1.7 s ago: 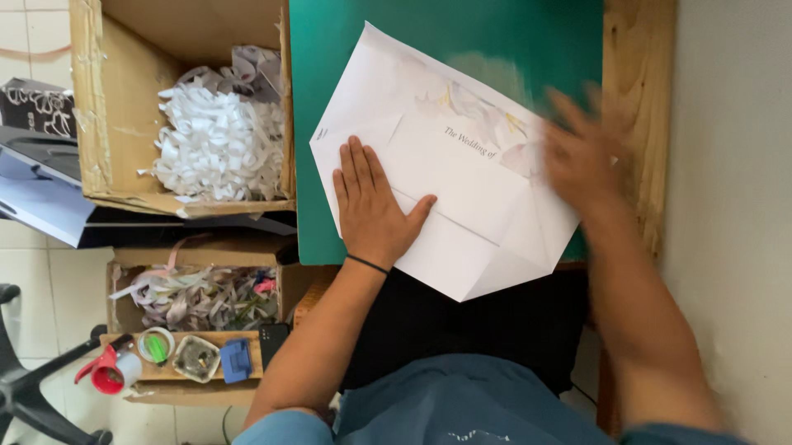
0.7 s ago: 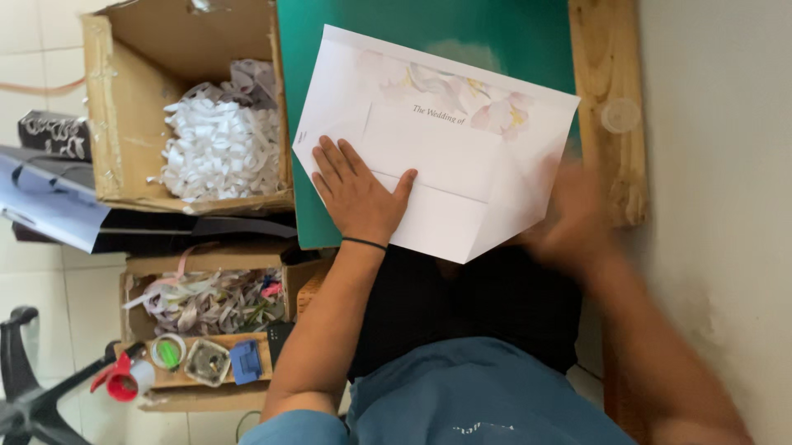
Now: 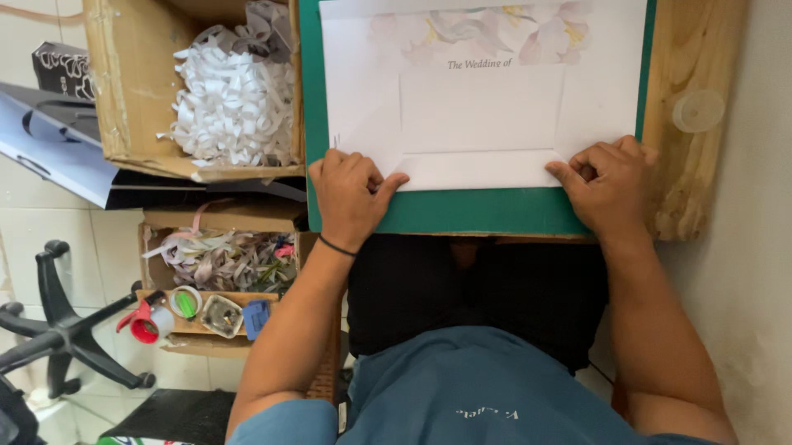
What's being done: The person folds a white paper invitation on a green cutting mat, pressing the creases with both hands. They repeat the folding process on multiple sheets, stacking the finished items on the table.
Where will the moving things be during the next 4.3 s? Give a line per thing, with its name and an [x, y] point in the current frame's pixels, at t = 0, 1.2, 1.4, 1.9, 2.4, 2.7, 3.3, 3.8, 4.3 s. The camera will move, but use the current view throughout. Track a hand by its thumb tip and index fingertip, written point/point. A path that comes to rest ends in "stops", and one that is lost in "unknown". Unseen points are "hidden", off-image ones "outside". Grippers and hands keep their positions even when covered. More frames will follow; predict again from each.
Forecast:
white floral wedding invitation sheet: [483, 96] [484, 82] [482, 79] [427, 125] [485, 202] [481, 210] [483, 199] [476, 190] [525, 158]
left hand: [407, 178]/[375, 188] [403, 157]/[311, 123] [370, 161]/[320, 108] [475, 219]/[445, 174] [399, 189]/[383, 189] [405, 192]/[373, 205] [429, 183]/[400, 144] [370, 173]/[281, 135] [460, 173]/[450, 135]
right hand: [547, 169]/[572, 178] [554, 154]/[616, 111] [603, 156]/[644, 110] [519, 183]/[515, 173] [557, 179]/[571, 177] [553, 184]/[585, 195] [542, 174]/[558, 139] [599, 165]/[650, 120] [610, 125]/[608, 116]

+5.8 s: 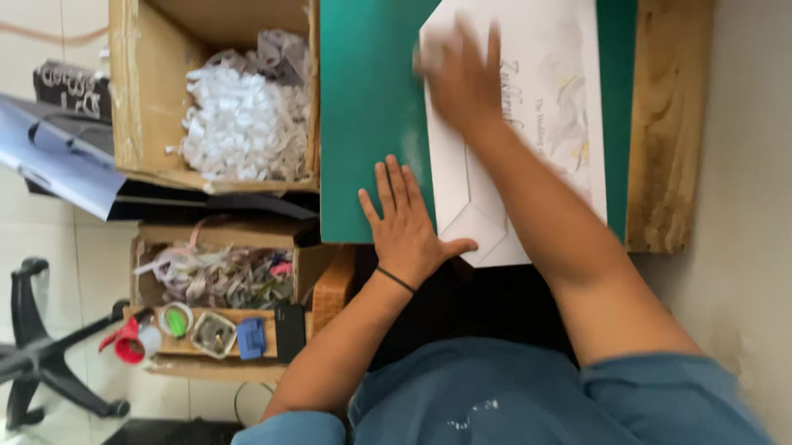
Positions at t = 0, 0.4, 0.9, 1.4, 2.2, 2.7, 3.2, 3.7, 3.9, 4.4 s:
white floral wedding invitation sheet: [517, 124] [517, 123] [458, 203] [440, 222] [441, 219] [407, 211] [404, 207] [405, 212] [407, 204] [465, 146]
small round clear plastic container: [429, 59] [451, 229] [641, 113] [641, 113] [641, 113] [553, 195] [511, 146] [479, 152] [533, 235] [636, 155]
left hand: [472, 247]/[400, 168] [452, 104]/[404, 73] [449, 127]/[442, 77] [440, 139]/[439, 75] [449, 112]/[449, 84] [450, 115]/[463, 85] [451, 114]/[460, 67] [446, 110]/[476, 94] [458, 145]/[483, 127] [392, 242]/[370, 251]
right hand: [418, 70]/[409, 52] [443, 247]/[433, 224] [552, 111]/[576, 76] [453, 156]/[458, 93] [574, 213]/[576, 179] [559, 197]/[551, 196] [493, 160]/[485, 142] [463, 173]/[462, 166] [518, 238]/[515, 230] [541, 167]/[561, 140]

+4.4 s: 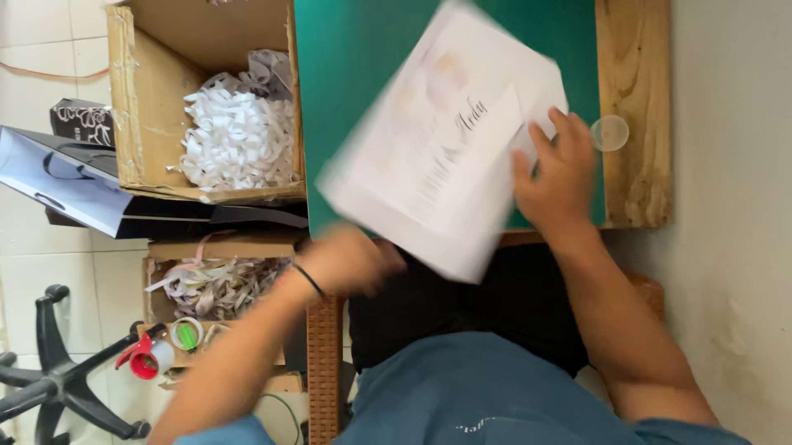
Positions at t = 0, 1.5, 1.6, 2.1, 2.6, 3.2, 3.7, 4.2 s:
white floral wedding invitation sheet: [445, 142] [471, 213] [470, 215] [451, 200] [397, 128] [399, 131] [396, 128] [420, 100]
small round clear plastic container: [609, 133] [609, 133] [609, 133] [609, 133] [536, 158] [481, 159] [507, 142] [561, 116]
left hand: [383, 241]/[363, 252] [467, 182]/[455, 114] [472, 184]/[451, 118] [453, 168]/[393, 133] [474, 161]/[468, 114] [457, 155]/[454, 106] [469, 168]/[470, 119] [443, 40]/[442, 30]
right hand: [522, 157]/[539, 129] [462, 151]/[463, 92] [464, 147]/[464, 90] [473, 158]/[507, 108] [540, 171]/[530, 157] [472, 165]/[462, 150] [483, 139]/[485, 132] [543, 123]/[543, 110]

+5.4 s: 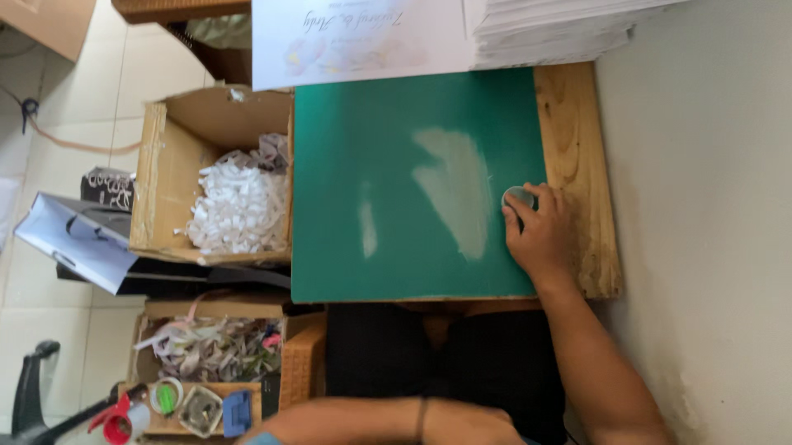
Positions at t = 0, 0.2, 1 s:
left hand: outside [494, 441]/outside outside

